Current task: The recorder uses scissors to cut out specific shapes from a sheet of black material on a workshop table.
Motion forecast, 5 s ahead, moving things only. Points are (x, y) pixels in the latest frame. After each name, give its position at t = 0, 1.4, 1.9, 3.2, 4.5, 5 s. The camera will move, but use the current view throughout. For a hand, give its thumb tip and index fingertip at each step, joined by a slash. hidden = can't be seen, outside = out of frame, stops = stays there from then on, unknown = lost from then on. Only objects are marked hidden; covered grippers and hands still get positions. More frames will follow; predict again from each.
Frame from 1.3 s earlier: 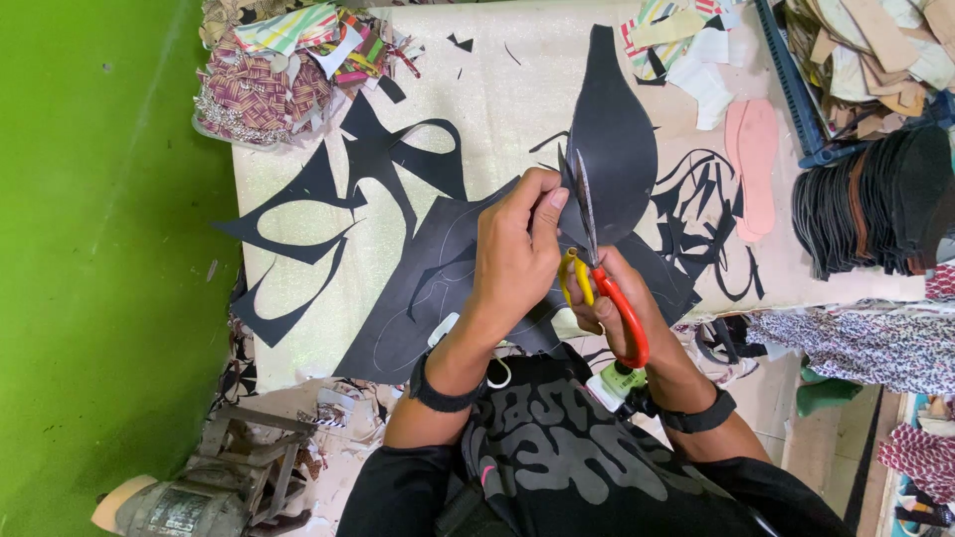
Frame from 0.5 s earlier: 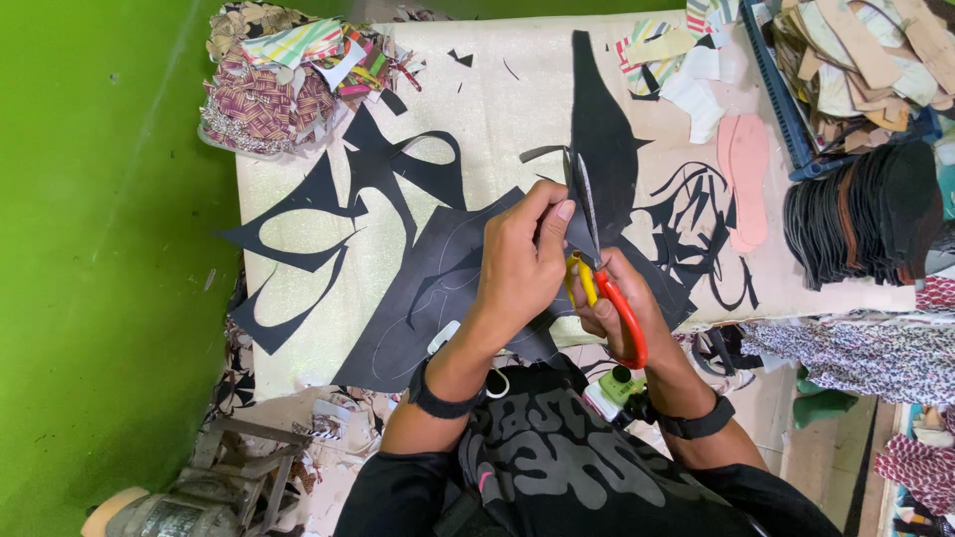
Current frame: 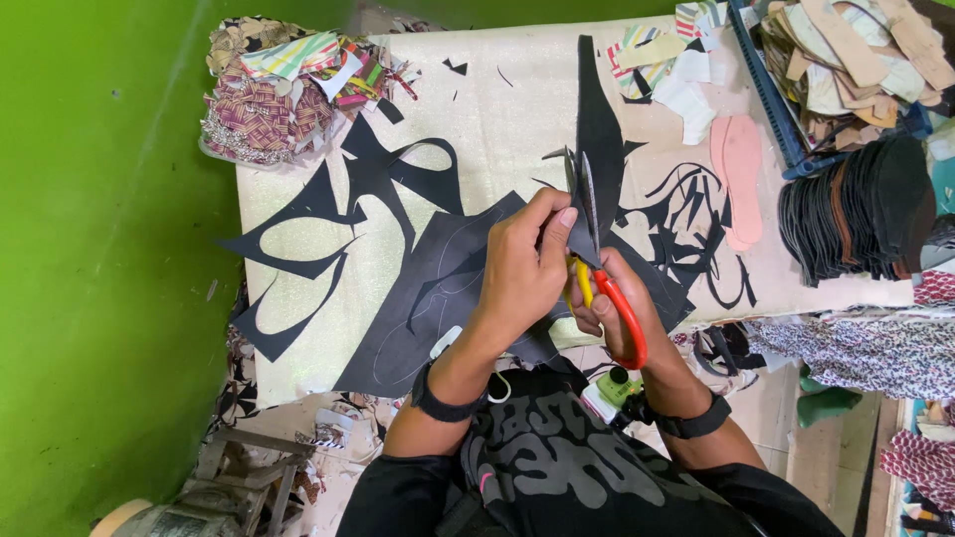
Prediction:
scissors with red and yellow handles: (595, 267) (592, 277) (584, 291) (598, 316) (597, 311) (591, 308)
black insole-shaped cutout: (601, 149) (603, 164) (576, 188) (602, 211) (595, 210) (589, 191)
left hand: (571, 210)/(570, 211) (570, 217)/(563, 225) (494, 168)/(489, 159) (594, 171)/(550, 209) (582, 171)/(546, 207) (566, 161)/(552, 196)
right hand: (601, 300)/(572, 272) (600, 323)/(575, 285) (573, 330)/(578, 292) (616, 360)/(572, 321) (594, 346)/(583, 326) (595, 378)/(591, 307)

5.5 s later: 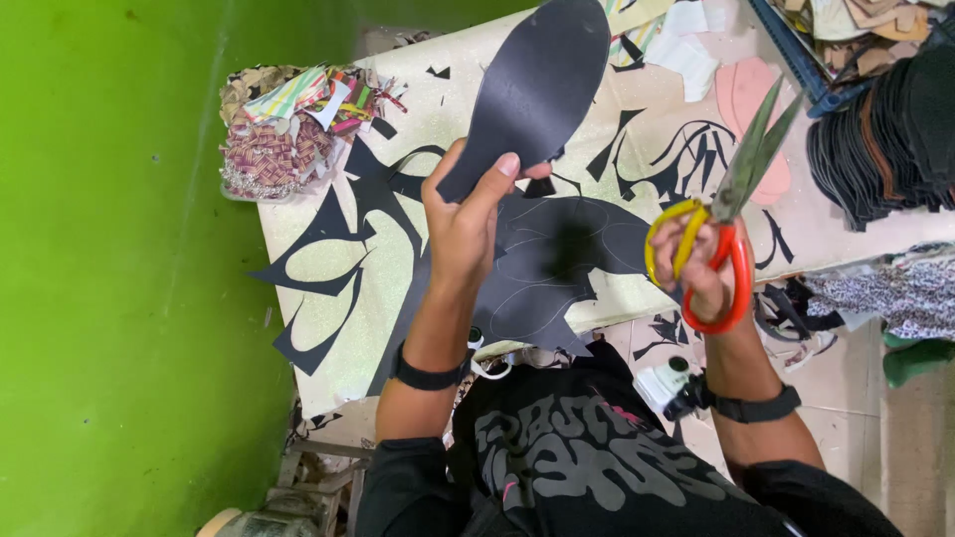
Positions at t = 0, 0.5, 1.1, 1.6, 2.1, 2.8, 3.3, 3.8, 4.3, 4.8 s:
scissors with red and yellow handles: (722, 213) (795, 114) (866, 105) (903, 120) (762, 232) (758, 242) (750, 236) (738, 237) (752, 234) (742, 239)
black insole-shaped cutout: (534, 92) (671, 132) (749, 143) (701, 120) (665, 98) (648, 119) (675, 162) (682, 169) (689, 181) (688, 191)
left hand: (510, 158)/(515, 146) (639, 195)/(638, 186) (748, 201)/(744, 170) (735, 146)/(727, 145) (704, 120)/(666, 95) (687, 139)/(649, 117) (712, 170)/(687, 160) (721, 176)/(703, 171) (730, 186)/(718, 183) (730, 194)/(715, 188)
right hand: (681, 262)/(684, 220) (721, 175)/(761, 137) (802, 175)/(828, 113) (884, 173)/(837, 142) (832, 265)/(724, 244) (835, 273)/(721, 256) (826, 267)/(707, 252) (795, 273)/(702, 247) (820, 272)/(717, 249) (813, 278)/(714, 264)

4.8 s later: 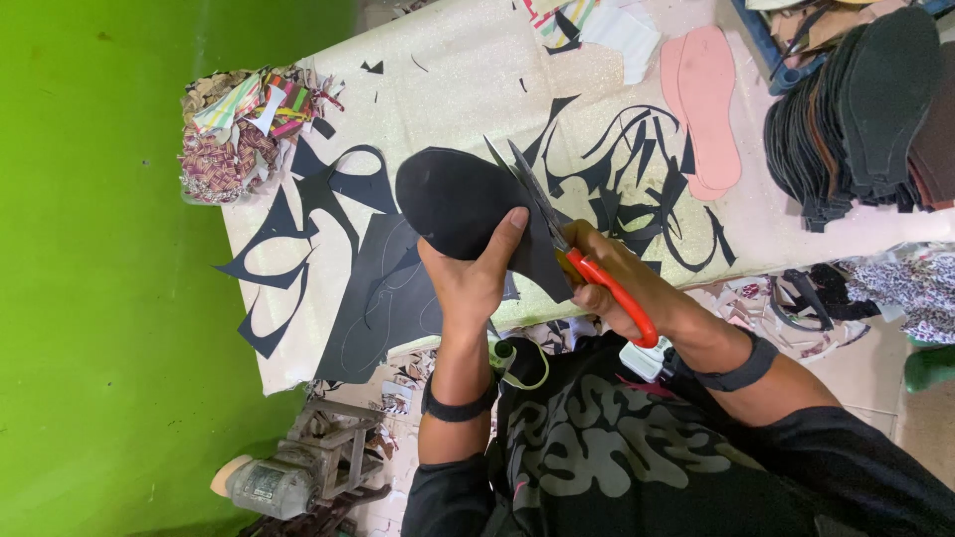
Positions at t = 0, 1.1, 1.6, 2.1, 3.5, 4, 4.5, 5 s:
scissors with red and yellow handles: (566, 249) (585, 222) (566, 260) (565, 254) (579, 268) (576, 278) (573, 282) (569, 290)
black insole-shaped cutout: (470, 209) (452, 221) (453, 209) (467, 212) (514, 254) (514, 265) (512, 272) (513, 284)
left hand: (519, 210)/(506, 202) (499, 229)/(486, 219) (501, 221)/(483, 208) (512, 218)/(496, 209) (519, 229)/(499, 205) (521, 239)/(515, 232) (518, 246)/(519, 249) (520, 258)/(520, 261)
right hand: (592, 303)/(569, 268) (598, 275)/(571, 234) (590, 320)/(554, 258) (580, 307)/(566, 263) (615, 336)/(569, 268) (604, 340)/(572, 276) (590, 350)/(577, 284) (586, 360)/(566, 289)

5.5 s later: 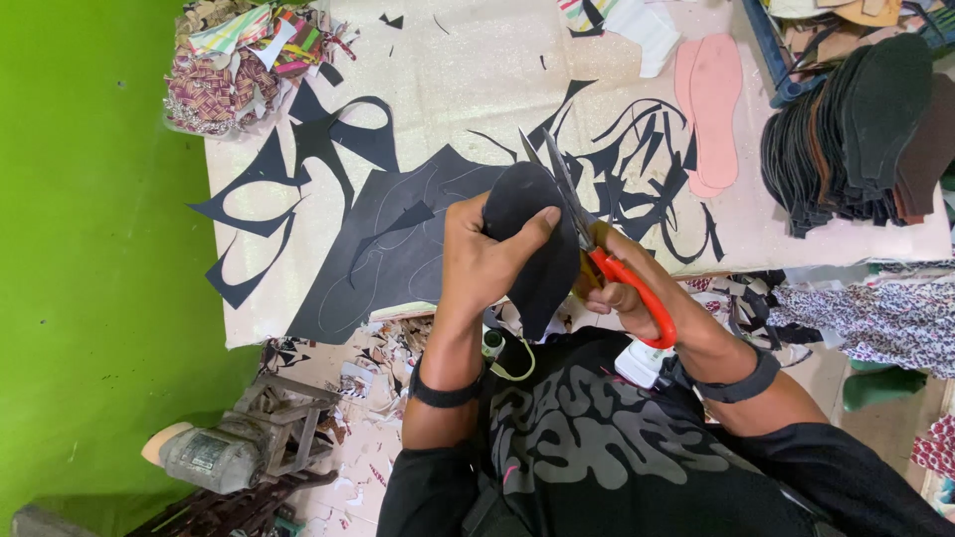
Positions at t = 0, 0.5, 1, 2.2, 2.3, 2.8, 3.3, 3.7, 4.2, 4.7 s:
scissors with red and yellow handles: (589, 249) (588, 256) (585, 255) (597, 239) (593, 242) (590, 242) (589, 241) (590, 235) (573, 203) (510, 206)
black insole-shaped cutout: (537, 239) (537, 245) (536, 249) (532, 234) (530, 233) (534, 231) (537, 236) (545, 243) (499, 233) (440, 225)
left hand: (550, 212)/(549, 217) (535, 192)/(533, 203) (545, 203)/(540, 212) (531, 198)/(522, 192) (531, 198)/(524, 193) (535, 195)/(531, 193) (539, 198)/(535, 194) (553, 209)/(547, 206) (491, 197)/(494, 180) (418, 193)/(424, 173)
right hand: (615, 300)/(574, 263) (594, 309)/(579, 263) (609, 317)/(571, 263) (623, 297)/(586, 245) (622, 302)/(577, 245) (616, 310)/(578, 257) (604, 309)/(580, 264) (595, 288)/(587, 255) (581, 229)/(595, 203) (530, 238)/(536, 204)

